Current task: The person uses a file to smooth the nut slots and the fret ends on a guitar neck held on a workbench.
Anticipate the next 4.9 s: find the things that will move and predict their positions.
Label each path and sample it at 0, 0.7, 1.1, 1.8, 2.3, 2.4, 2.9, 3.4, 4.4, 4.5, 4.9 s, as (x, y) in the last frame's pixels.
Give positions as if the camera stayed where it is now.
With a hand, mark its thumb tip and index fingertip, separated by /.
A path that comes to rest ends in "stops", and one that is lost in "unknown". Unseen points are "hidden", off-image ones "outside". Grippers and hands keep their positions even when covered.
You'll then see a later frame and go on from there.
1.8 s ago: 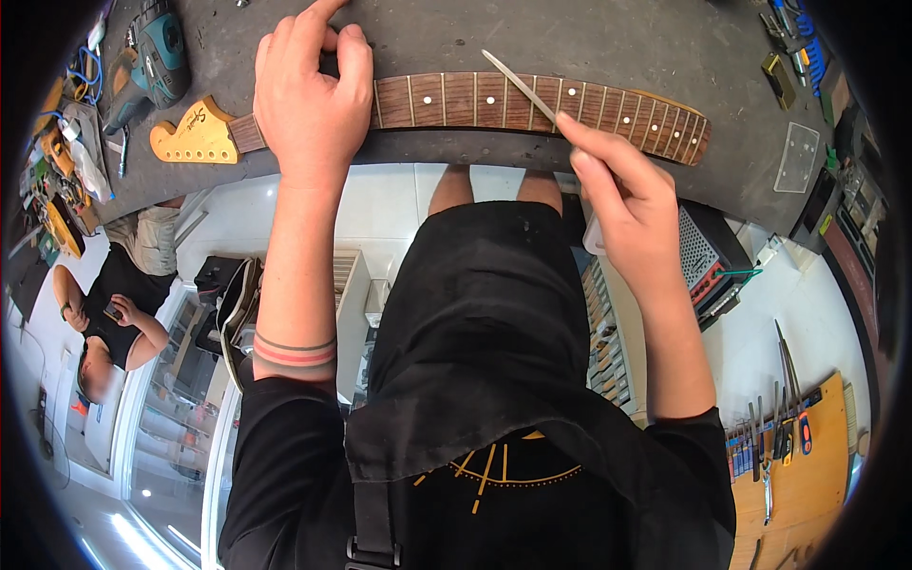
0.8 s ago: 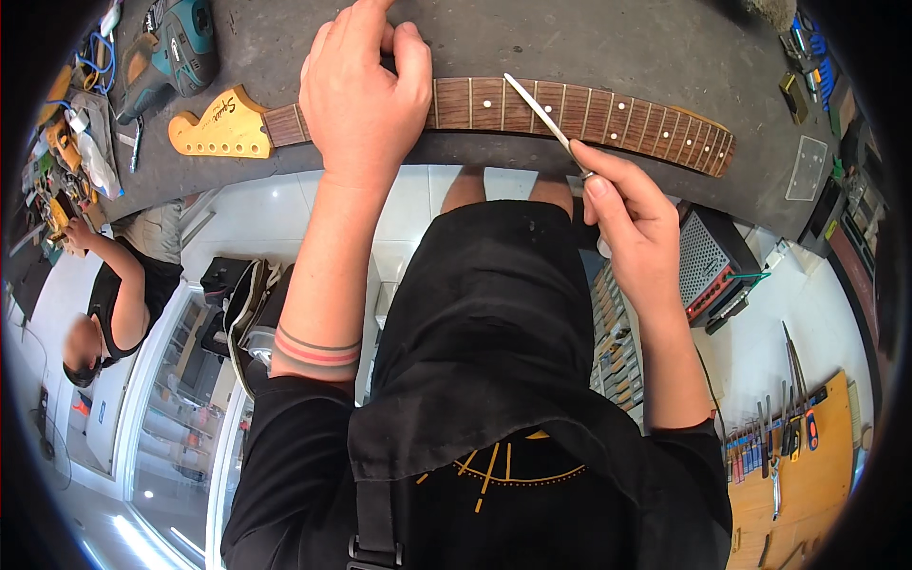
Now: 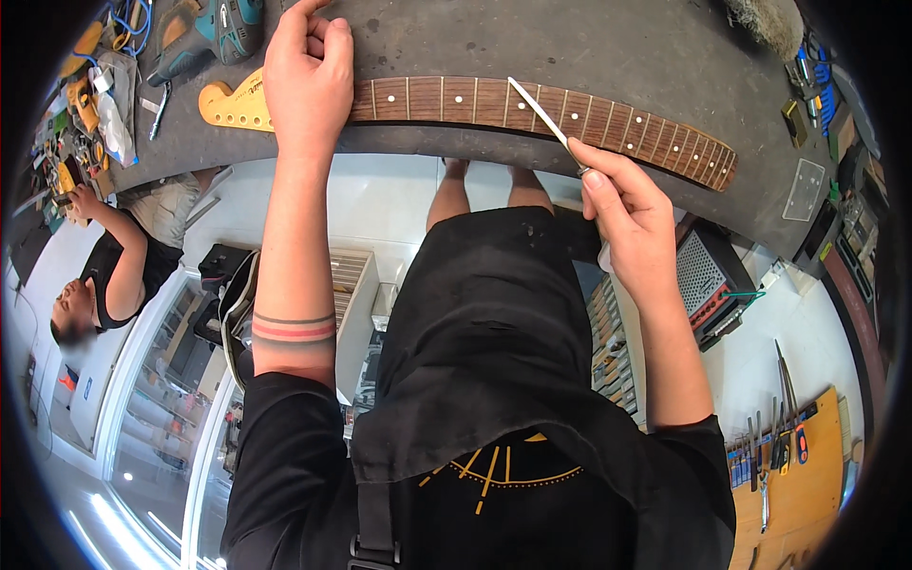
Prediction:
guitar neck with maple headstock: (459, 100) (429, 99) (418, 100) (379, 101) (365, 101) (354, 103) (320, 107) (289, 117) (418, 118) (442, 126) (287, 524)
slim metal file with wooden handle: (561, 138) (529, 125) (498, 114) (466, 125) (425, 108) (434, 121) (391, 102) (354, 87) (688, 18) stops
left hand: (342, 21)/outside (350, 24)/outside (349, 24)/outside (351, 25)/outside (338, 21)/outside (328, 20)/outside (232, 47)/(257, 1) (247, 46)/(255, 14) (351, 115)/(333, 73) (329, 145)/(297, 110) (472, 262)/(471, 210)
right hand: (580, 177)/(570, 141) (550, 164)/(538, 131) (527, 155)/(514, 117) (494, 160)/(484, 126) (458, 145)/(443, 109) (467, 157)/(456, 122) (433, 141)/(411, 104) (409, 122)/(379, 88) (516, 118)/(515, 64) (503, 126)/(499, 78) (442, 284)/(491, 230)

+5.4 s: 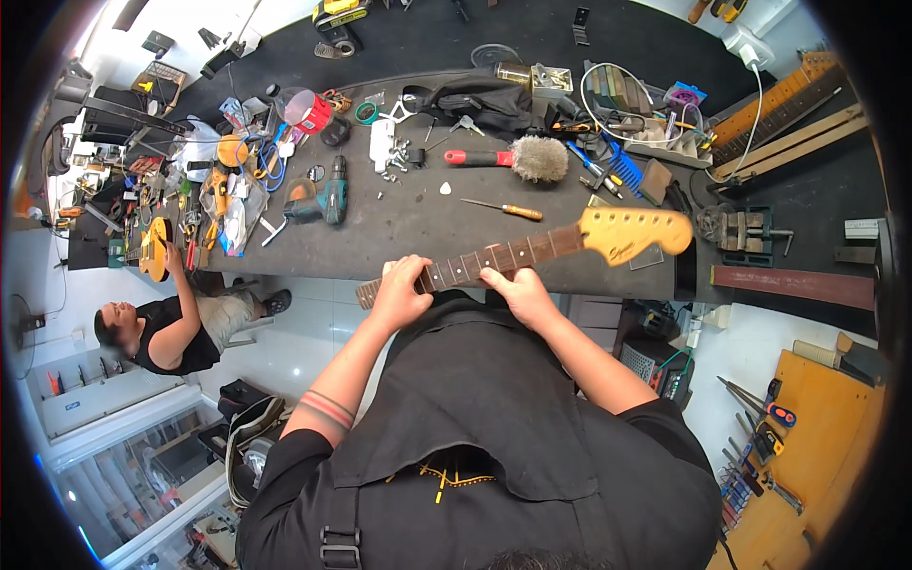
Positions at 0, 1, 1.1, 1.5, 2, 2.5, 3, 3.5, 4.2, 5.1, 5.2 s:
guitar neck with maple headstock: (527, 251) (413, 236) (413, 236) (364, 242) (360, 241) (361, 242) (358, 241) (357, 242) (369, 242) stops
slim metal file with wooden handle: (504, 208) (423, 232) (405, 260) (333, 275) (327, 255) (327, 260) (329, 243) (330, 263) stops
left hand: (422, 293)/(426, 268) (420, 264)/(417, 247) (414, 266)/(414, 250) (340, 289)/(347, 277) (329, 267)/(341, 261) (327, 280)/(338, 272) (330, 267)/(336, 253) (328, 280)/(340, 273) (332, 283)/(342, 273) stops
right hand: (481, 267)/(475, 268) (428, 235)/(431, 236) (410, 245)/(414, 250) (398, 231)/(398, 242) (377, 276)/(358, 255) (377, 275)/(357, 258) (375, 276)/(355, 257) (371, 277)/(361, 251) (380, 277)/(370, 254) stops

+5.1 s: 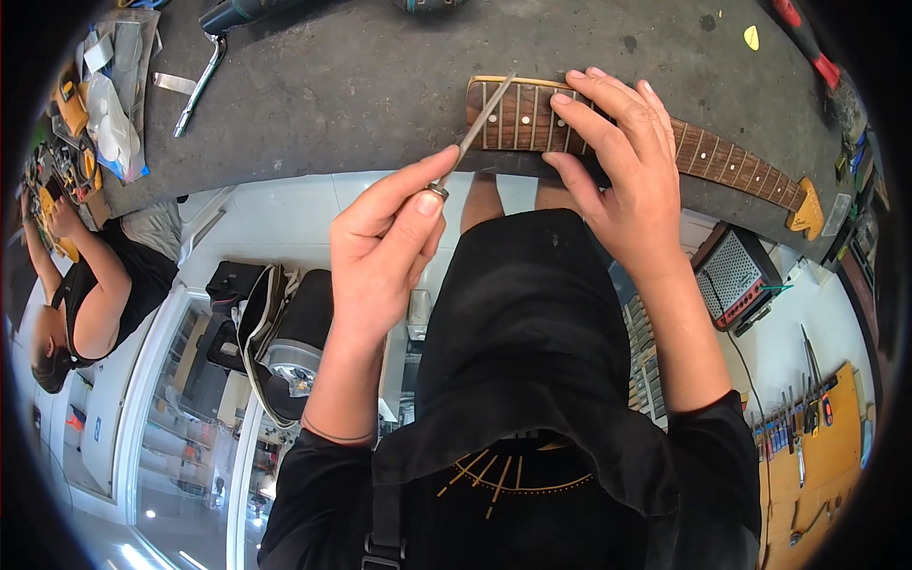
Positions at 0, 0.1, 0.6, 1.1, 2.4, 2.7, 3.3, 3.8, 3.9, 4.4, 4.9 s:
guitar neck with maple headstock: (684, 148) (684, 148) (685, 149) (686, 150) (629, 134) (628, 133) (633, 133) (634, 134) (635, 133) (651, 136) (650, 136)
slim metal file with wooden handle: (463, 148) (468, 147) (517, 69) (486, 148) (519, 147) (564, 94) (535, 149) (552, 136) (549, 152) (575, 130) (611, 102)
left hand: (440, 195)/(456, 155) (436, 193)/(450, 152) (477, 133)/(496, 90) (460, 190)/(472, 149) (494, 193)/(507, 149) (527, 144)/(539, 101) (505, 194)/(516, 152) (522, 181)/(535, 140) (520, 194)/(532, 157) (544, 177)/(555, 138) (578, 157)/(596, 113)
right hand: (557, 153)/(555, 100) (556, 153)/(554, 100) (556, 153)/(552, 101) (557, 155)/(553, 102) (601, 156)/(612, 98) (599, 154)/(611, 97) (616, 157)/(635, 101) (616, 157)/(635, 101) (615, 157)/(636, 102) (644, 160)/(671, 108) (641, 161)/(669, 110)

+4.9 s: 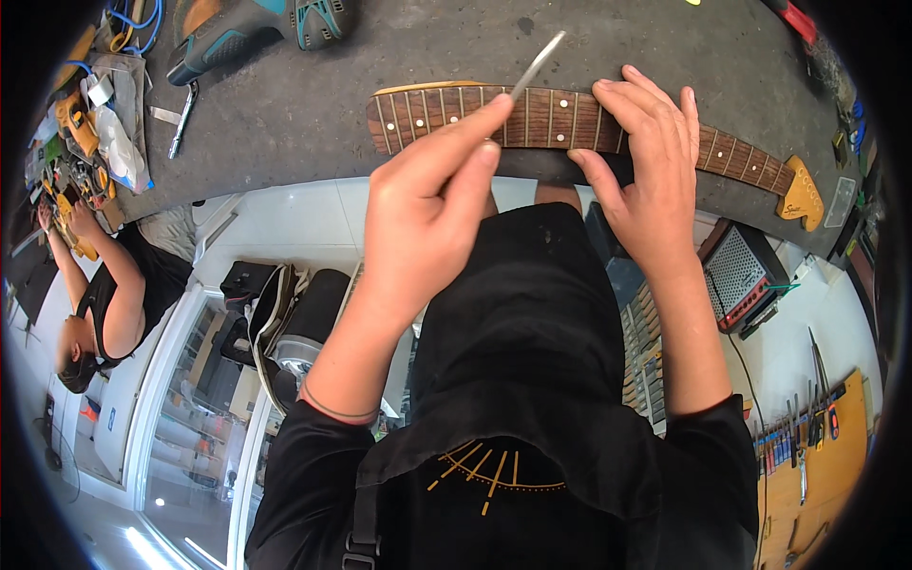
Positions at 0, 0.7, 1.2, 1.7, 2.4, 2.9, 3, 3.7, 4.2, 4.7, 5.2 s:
guitar neck with maple headstock: (590, 121) (596, 123) (607, 124) (614, 124) (632, 129) (636, 131) (637, 131) (652, 134) (660, 133) (655, 132) (670, 137)
slim metal file with wooden handle: (517, 90) (528, 113) (531, 148) (553, 115) (571, 129) (597, 99) (595, 126) (623, 130) (665, 108) (637, 140) (672, 125)
left hand: (487, 151)/(501, 104) (504, 163)/(509, 118) (505, 193)/(517, 150) (530, 165)/(538, 120) (547, 176)/(556, 134) (575, 155)/(581, 110) (572, 176)/(578, 132) (600, 178)/(605, 134) (635, 155)/(654, 114) (613, 185)/(619, 140) (629, 175)/(653, 132)
right hand: (579, 148)/(595, 89) (578, 146)/(592, 87) (613, 150)/(633, 93) (630, 153)/(656, 96) (647, 157)/(676, 104) (645, 156)/(674, 104) (647, 159)/(674, 106) (659, 161)/(692, 93) (684, 163)/(704, 116) (694, 166)/(712, 122) (698, 166)/(723, 123)

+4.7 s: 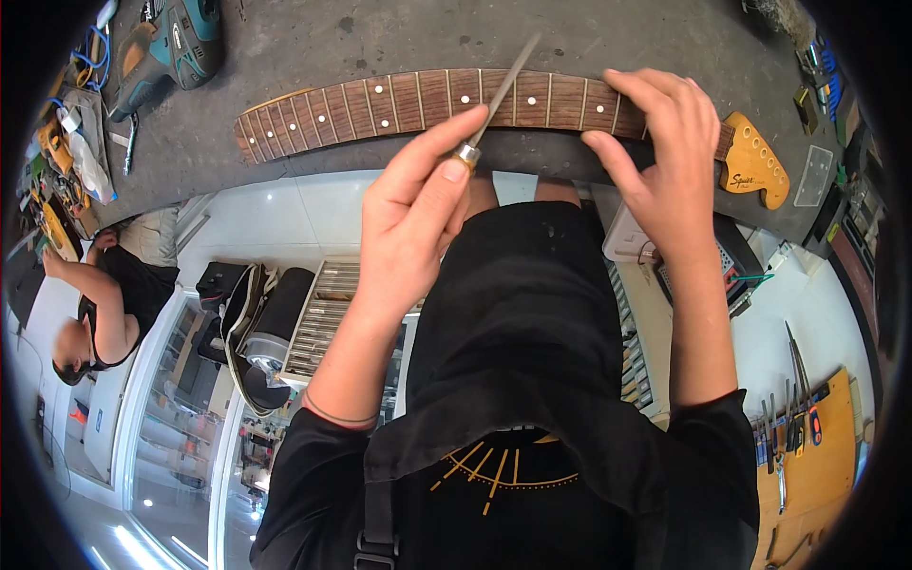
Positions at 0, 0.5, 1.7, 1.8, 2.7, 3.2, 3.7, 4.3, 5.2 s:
guitar neck with maple headstock: (532, 100) (551, 102) (555, 106) (553, 105) (577, 106) (597, 110) (592, 111) (601, 111) (623, 111)
slim metal file with wooden handle: (492, 110) (544, 87) (566, 144) (583, 125) (641, 101) (669, 113) (631, 136) (650, 159) (737, 154)
left hand: (458, 162)/(476, 114) (495, 151)/(517, 99) (543, 189)/(550, 136) (559, 179)/(567, 121) (609, 156)/(623, 101) (637, 178)/(648, 128) (607, 183)/(613, 133) (631, 204)/(630, 159) (710, 173)/(717, 154)
right hand: (591, 133)/(603, 76) (596, 133)/(619, 76) (637, 141)/(673, 93) (636, 141)/(673, 94) (654, 145)/(703, 104) (673, 146)/(722, 118) (673, 149)/(716, 115) (673, 148)/(716, 116) (737, 187)/(724, 147)

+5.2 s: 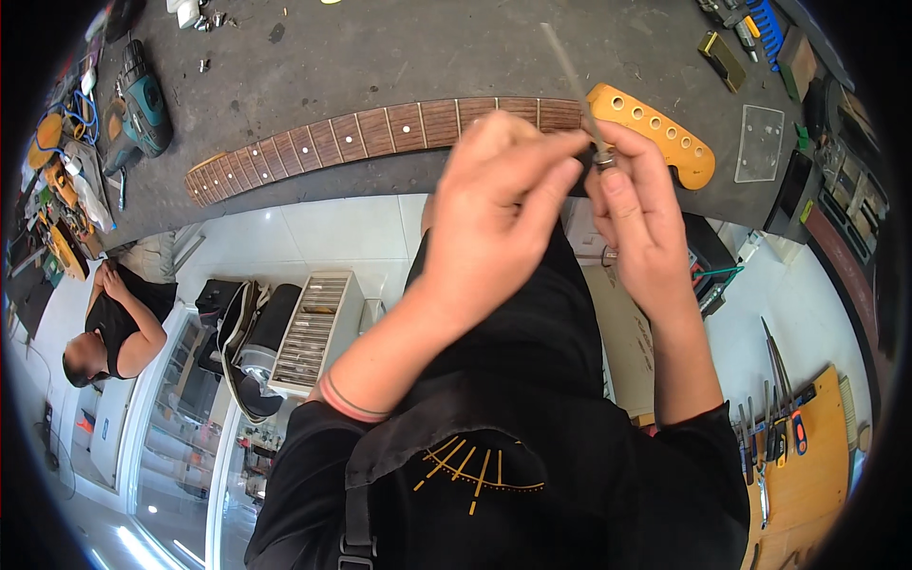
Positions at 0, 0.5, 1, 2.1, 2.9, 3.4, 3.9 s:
guitar neck with maple headstock: (428, 124) (449, 124) (450, 125) (439, 125) (435, 124) (425, 125) (411, 126)
slim metal file with wooden handle: (594, 130) (593, 147) (530, 120) (541, 123) (517, 115) (465, 120) (469, 121)
left hand: (552, 159)/(559, 135) (232, 96)/(228, 83) (240, 95)/(232, 77) (243, 96)/(236, 77) (246, 97)/(237, 76) stops
right hand: (602, 167)/(588, 126) (622, 172)/(599, 150) (569, 150)/(548, 122) (572, 159)/(551, 126) (552, 158)/(533, 121) (517, 155)/(485, 120) (506, 161)/(478, 125)

